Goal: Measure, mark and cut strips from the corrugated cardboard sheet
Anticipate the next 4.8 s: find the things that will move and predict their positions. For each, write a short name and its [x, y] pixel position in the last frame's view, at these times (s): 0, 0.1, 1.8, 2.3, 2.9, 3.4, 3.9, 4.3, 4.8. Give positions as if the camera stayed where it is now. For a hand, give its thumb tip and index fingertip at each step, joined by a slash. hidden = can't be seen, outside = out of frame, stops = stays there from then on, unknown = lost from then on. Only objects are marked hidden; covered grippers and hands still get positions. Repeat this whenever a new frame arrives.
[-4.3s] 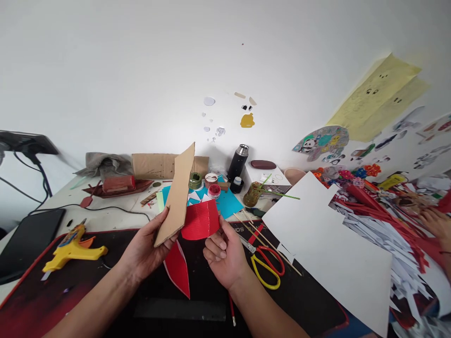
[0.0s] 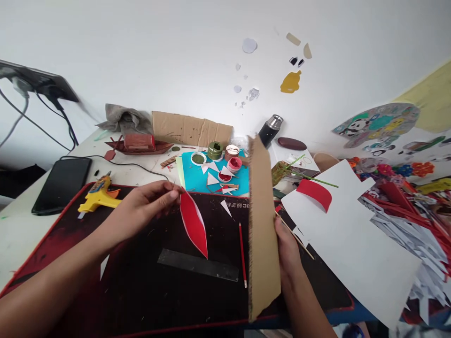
long corrugated cardboard sheet: [264, 227] [272, 224] [246, 235] [218, 245] [247, 194] [253, 204] [251, 204] [235, 217] [200, 242]
red paper boat hull: [193, 223] [193, 222] [197, 214] [193, 210] [183, 200] stops
left hand: [181, 192]/[182, 197] [181, 212]/[181, 215] [193, 232]/[201, 228] [175, 182]/[178, 189] [179, 195]/[174, 192] [203, 220]/[207, 214] [210, 232]/[202, 240] [186, 198]/[189, 189] [213, 204]/[209, 207]
right hand: [272, 216]/[257, 221] [280, 214]/[267, 219] [261, 222]/[247, 222] [242, 238]/[249, 257] [258, 224]/[251, 244] [250, 208]/[246, 228] [247, 209]/[245, 229] [238, 223]/[238, 240] [207, 262]/[194, 247]

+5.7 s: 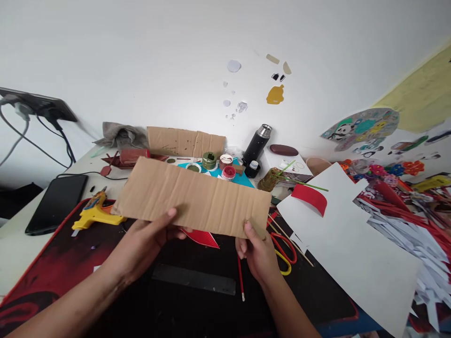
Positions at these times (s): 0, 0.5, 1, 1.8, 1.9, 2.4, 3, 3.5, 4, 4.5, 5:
long corrugated cardboard sheet: [194, 200] [223, 207] [267, 205] [266, 189] [263, 189] [253, 191] [248, 191] [250, 191] stops
red paper boat hull: [201, 237] [201, 237] [201, 237] [186, 228] [184, 230] [181, 231] stops
left hand: [181, 209]/[179, 206] [175, 223]/[171, 226] [186, 247]/[190, 245] [180, 239]/[186, 245] [178, 240]/[185, 246] [176, 242]/[186, 248] [174, 244]/[187, 250] [171, 245]/[188, 245] [171, 241]/[186, 244] stops
right hand: [243, 219]/[244, 243] [269, 214]/[257, 232] [253, 209]/[251, 228] [243, 204]/[248, 221] [241, 204]/[248, 221] [233, 204]/[241, 224] [232, 201]/[239, 218] [233, 202]/[239, 219] [234, 203]/[241, 223] stops

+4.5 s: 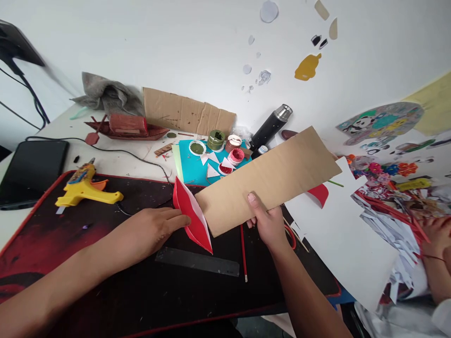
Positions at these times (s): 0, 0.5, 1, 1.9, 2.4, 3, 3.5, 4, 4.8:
right hand: [248, 193]/[250, 212] [249, 194]/[253, 214] [248, 194]/[252, 214] [249, 195]/[252, 214] [249, 195]/[251, 214] [248, 196]/[253, 217] [250, 196]/[255, 218] [250, 197]/[252, 216] [250, 200]/[255, 220]

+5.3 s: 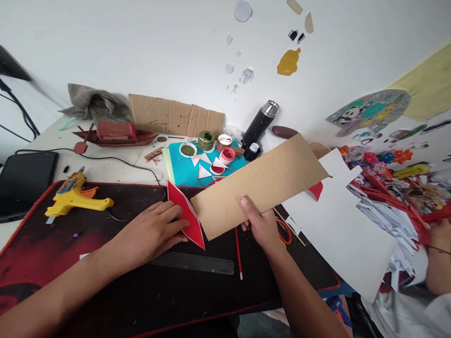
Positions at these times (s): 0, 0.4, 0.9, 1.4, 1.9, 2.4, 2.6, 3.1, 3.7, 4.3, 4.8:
long corrugated cardboard sheet: [259, 187] [260, 187] [241, 178] [221, 164] [220, 167] [224, 167] [222, 169] [221, 177] [150, 136] [180, 157] [201, 187]
red paper boat hull: [186, 215] [186, 214] [185, 231] stops
left hand: [187, 234]/[190, 229] [187, 235]/[189, 227] [180, 194]/[182, 193] [168, 183]/[157, 200] [169, 190]/[165, 205] [169, 190]/[168, 196] [165, 190]/[169, 197] [163, 191]/[175, 193] [148, 172]/[154, 172] [165, 181]/[171, 187] [177, 197]/[178, 209]
right hand: [240, 198]/[244, 217] [241, 197]/[246, 217] [234, 182]/[235, 200] [218, 176]/[218, 195] [218, 183]/[221, 201] [220, 188]/[217, 204] [220, 183]/[218, 200] [219, 192]/[220, 208] [218, 202]/[209, 212] [222, 206]/[210, 211] [216, 199]/[217, 216]

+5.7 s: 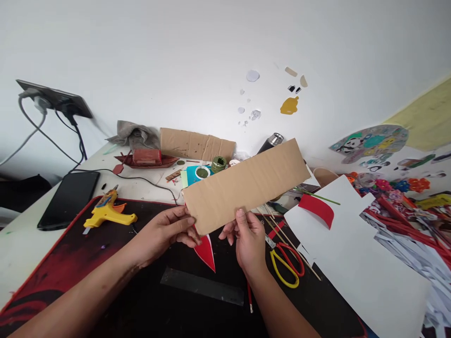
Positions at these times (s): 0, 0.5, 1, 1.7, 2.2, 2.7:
long corrugated cardboard sheet: [247, 186] [248, 188] [244, 195] [238, 199] [238, 202] [209, 190]
left hand: [199, 220]/[198, 223] [196, 214]/[191, 218] [188, 205]/[187, 211] [184, 207]/[185, 213] [184, 204]/[185, 208] [171, 199]/[161, 198]
right hand: [239, 206]/[233, 220] [232, 210]/[225, 226] [226, 214]/[218, 238] [241, 208]/[229, 237] [240, 211]/[230, 241] [214, 268]/[213, 269]

